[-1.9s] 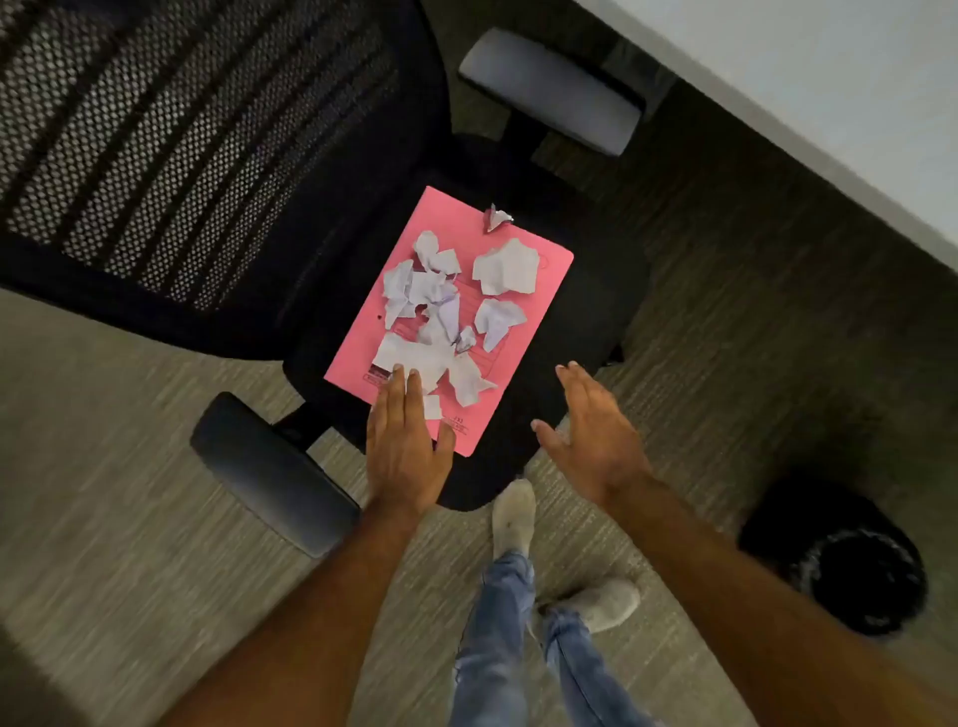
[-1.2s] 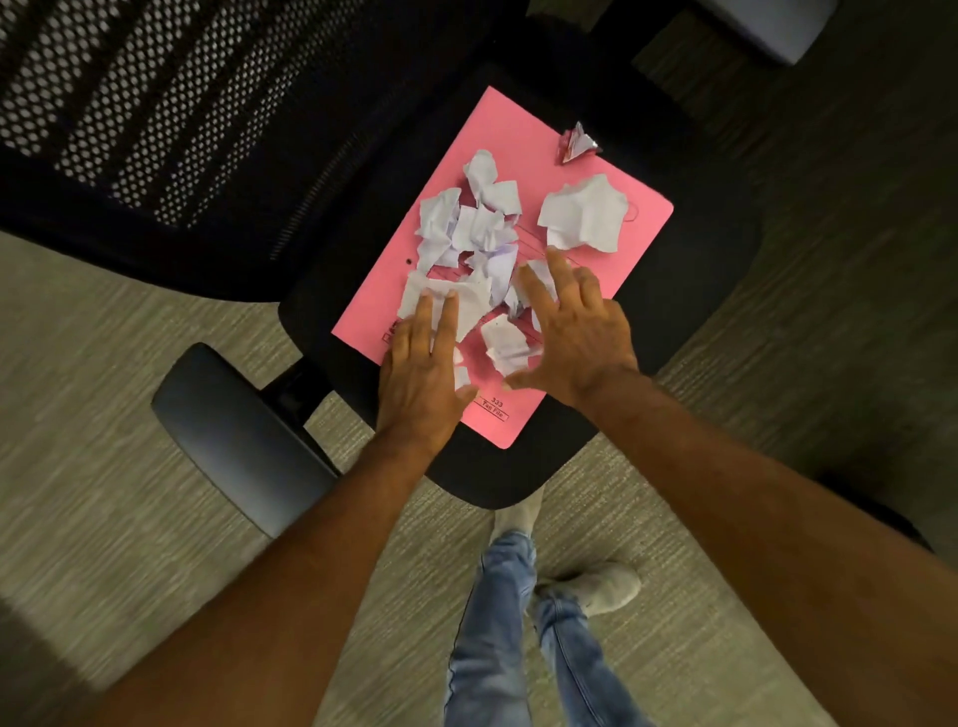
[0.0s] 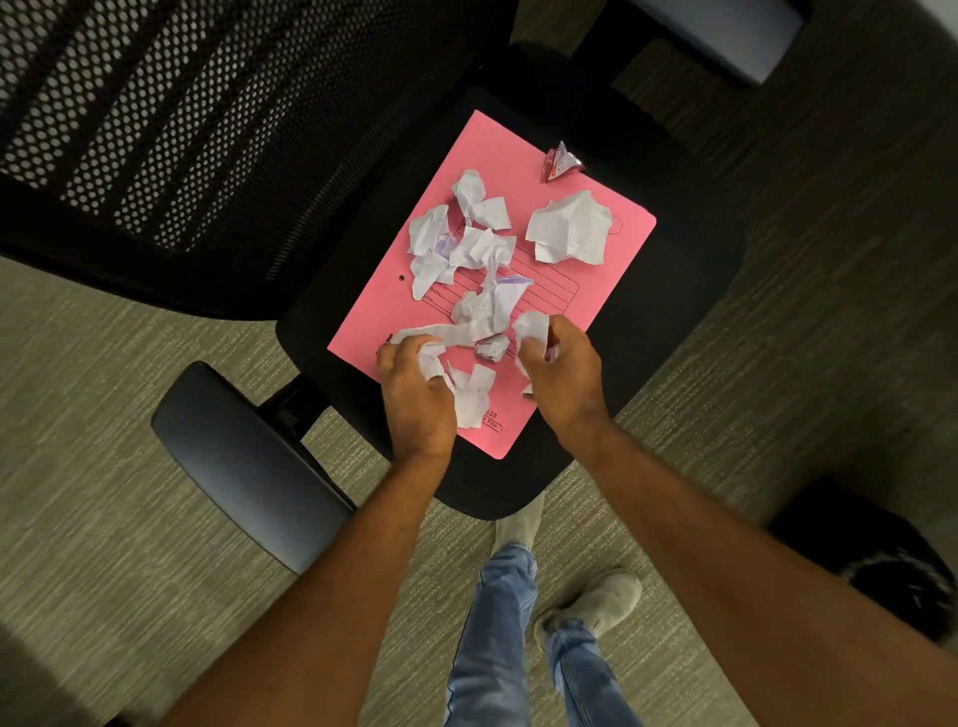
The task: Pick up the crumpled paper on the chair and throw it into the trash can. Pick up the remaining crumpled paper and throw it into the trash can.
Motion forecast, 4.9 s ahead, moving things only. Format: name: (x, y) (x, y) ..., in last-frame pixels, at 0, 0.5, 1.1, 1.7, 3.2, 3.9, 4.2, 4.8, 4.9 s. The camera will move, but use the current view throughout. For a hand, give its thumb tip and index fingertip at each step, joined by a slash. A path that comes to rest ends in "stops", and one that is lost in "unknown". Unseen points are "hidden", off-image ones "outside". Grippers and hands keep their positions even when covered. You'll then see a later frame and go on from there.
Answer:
crumpled white paper: (431, 352) (427, 369) (473, 375) (774, 458) (891, 607) (948, 627) (948, 627) hidden hidden
crumpled white paper: (533, 336) (464, 387) (542, 378) (789, 487) (885, 614) (869, 608) (869, 608) hidden hidden
left hand: (425, 383)/(429, 340) (425, 390)/(430, 356) (462, 394)/(474, 352) (749, 468)/(778, 455) (895, 599)/(898, 586) (953, 612)/(945, 586) (950, 575)/(941, 545) (649, 406)/(651, 370) (586, 374)/(583, 335)
right hand: (524, 340)/(524, 333) (456, 419)/(456, 353) (545, 387)/(546, 374) (823, 513)/(850, 506) (902, 634)/(913, 628) outside outside (752, 434)/(769, 405) (699, 401)/(716, 368)

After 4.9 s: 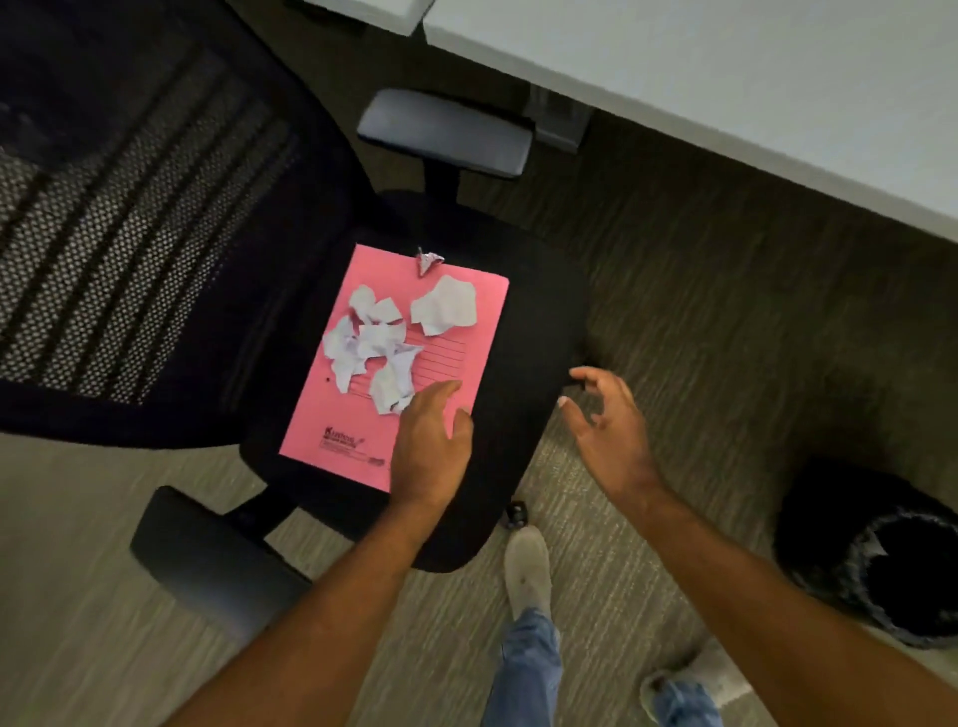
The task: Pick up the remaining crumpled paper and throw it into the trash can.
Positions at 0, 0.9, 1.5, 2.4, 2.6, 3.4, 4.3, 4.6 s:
crumpled white paper: (370, 360) (390, 353) (383, 339) (376, 379) (379, 383) (392, 378) (422, 424) (417, 415)
crumpled white paper: (445, 306) (427, 308) (426, 314) (386, 325) (367, 308) (424, 322) (477, 353) (512, 383)
left hand: (463, 410)/(455, 381) (423, 380)/(355, 314) (388, 363)/(370, 344) (351, 365)/(364, 386) (370, 368)/(368, 380) (370, 372)/(384, 374) (415, 434)/(409, 403) (408, 381)/(403, 389)
right hand: (563, 406)/(568, 375) (403, 328)/(409, 250) (417, 314)/(419, 305) (338, 305)/(349, 273) (330, 326)/(348, 273) (415, 307)/(401, 319) (479, 343)/(460, 354) (510, 375)/(492, 379)

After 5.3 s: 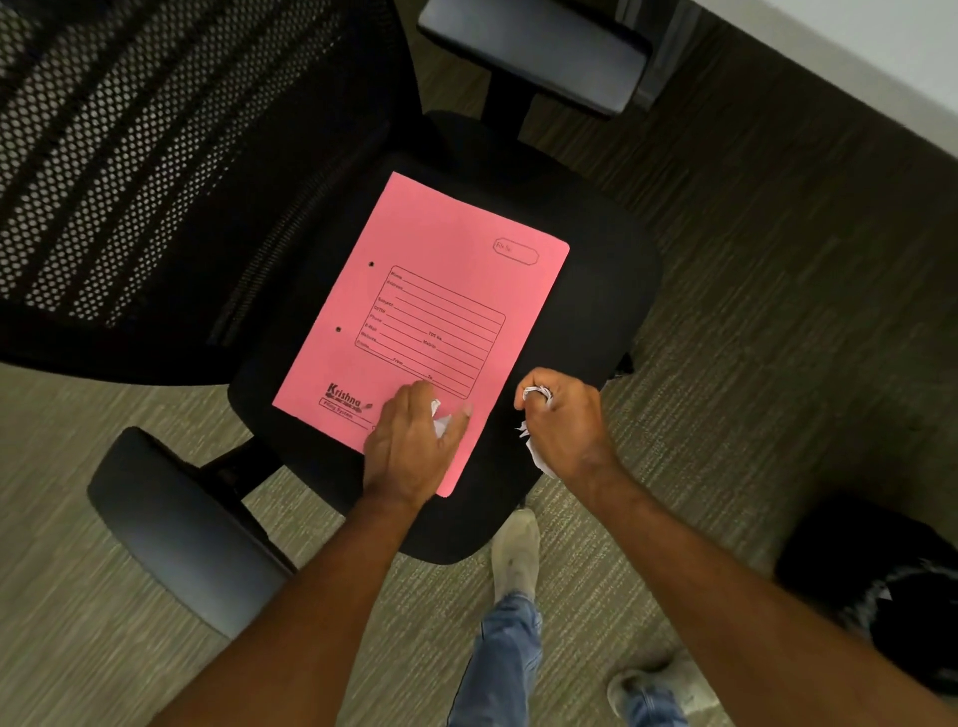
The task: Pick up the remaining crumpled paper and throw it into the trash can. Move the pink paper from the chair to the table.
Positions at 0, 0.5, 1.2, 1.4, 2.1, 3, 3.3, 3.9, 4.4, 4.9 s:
crumpled white paper: (440, 421) (453, 448) (633, 451) (742, 489) (946, 611) (892, 605) stops
crumpled white paper: (534, 412) (533, 420) (701, 476) (809, 531) outside (890, 621) stops
left hand: (466, 416)/(432, 406) (475, 449)/(438, 449) (695, 444)/(666, 483) (830, 498)/(799, 529) outside (954, 635)/(947, 604) outside outside (739, 471)/(739, 407) (458, 372)/(441, 314)
right hand: (537, 400)/(520, 407) (536, 410)/(519, 418) (750, 482)/(732, 483) (887, 549)/(864, 546) outside outside outside outside (860, 495)/(878, 459) (577, 382)/(598, 346)

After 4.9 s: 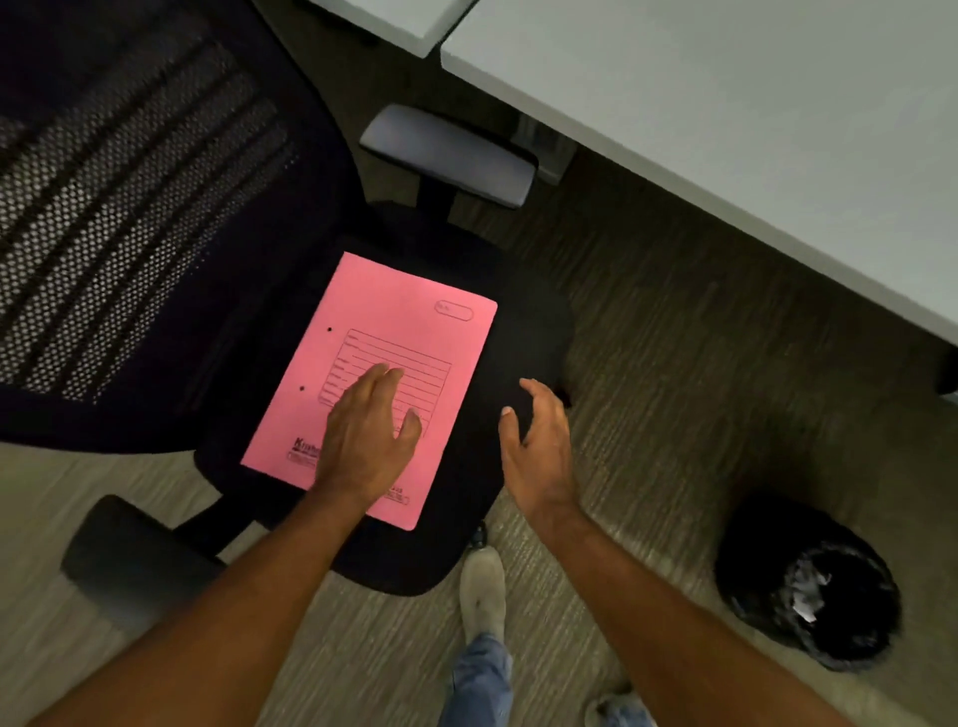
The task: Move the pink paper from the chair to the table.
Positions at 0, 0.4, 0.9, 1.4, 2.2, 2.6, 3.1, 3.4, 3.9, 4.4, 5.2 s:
pink paper folder: (374, 387) (374, 387) (395, 388) (417, 392) (631, 284) (864, 104) outside outside outside outside outside
left hand: (411, 414)/(393, 367) (325, 405)/(293, 376) (301, 395)/(283, 380) (310, 394)/(317, 392) (479, 287)/(495, 290) (749, 46)/(752, 58) outside outside outside outside outside
right hand: (509, 412)/(524, 381) (451, 407)/(477, 390) (452, 421)/(444, 406) (489, 433)/(472, 416) (815, 378)/(799, 366) outside outside outside outside outside outside

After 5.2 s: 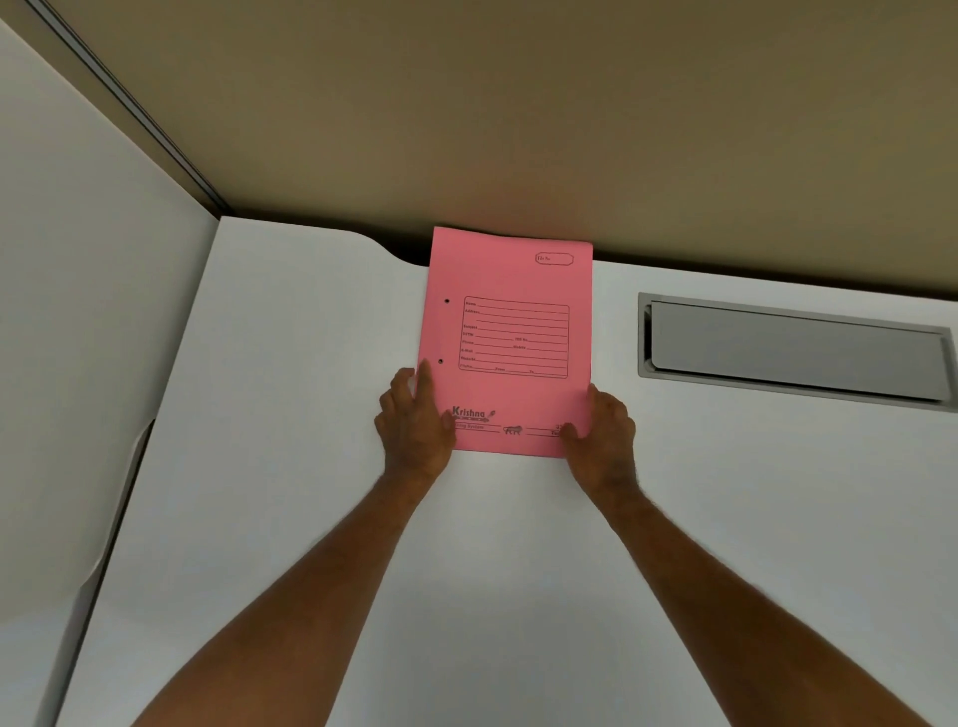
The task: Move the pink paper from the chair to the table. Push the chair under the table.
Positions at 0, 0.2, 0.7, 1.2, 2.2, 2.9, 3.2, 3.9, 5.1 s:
left hand: (455, 410)/(421, 368) (463, 439)/(439, 387) (464, 611)/(444, 531) outside outside outside unknown
right hand: (567, 427)/(588, 394) (555, 447)/(589, 404) (583, 594)/(619, 525) outside outside outside unknown

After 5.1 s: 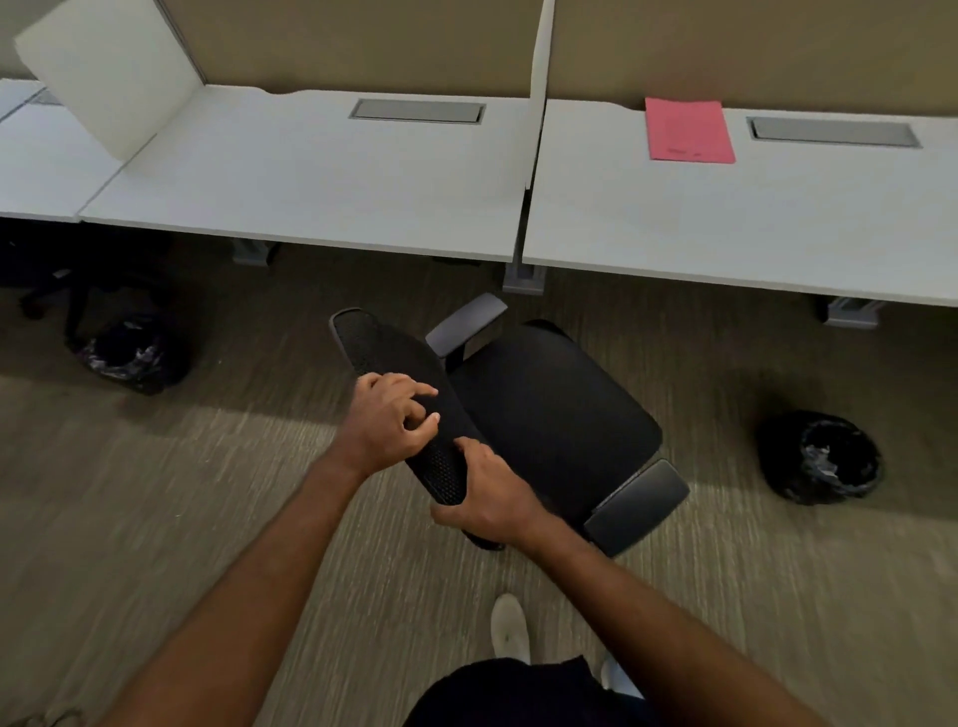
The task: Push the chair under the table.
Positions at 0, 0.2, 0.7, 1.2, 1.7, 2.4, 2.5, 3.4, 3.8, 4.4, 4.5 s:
black mesh office chair: (479, 427) (493, 436) (532, 458) (554, 465) (591, 467) (648, 413) (656, 399) (680, 362) (681, 346) (683, 335) (682, 335)
left hand: (437, 420)/(414, 439) (460, 439)/(441, 440) (481, 511)/(470, 459) (557, 527)/(522, 474) (614, 505)/(571, 457) (726, 400)/(673, 368) (741, 381)/(685, 353) (781, 280)/(722, 277) (774, 245)/(721, 244) (778, 234)/(724, 232) (781, 234)/(725, 233)
right hand: (433, 514)/(457, 444) (486, 539)/(493, 468) (588, 546)/(620, 501) (658, 551)/(690, 518) (715, 535)/(745, 504) (811, 426)/(837, 412) (824, 405)/(850, 395) (863, 289)/(869, 286) (849, 253)/(859, 254) (850, 242)/(860, 244) (850, 243)/(861, 246)

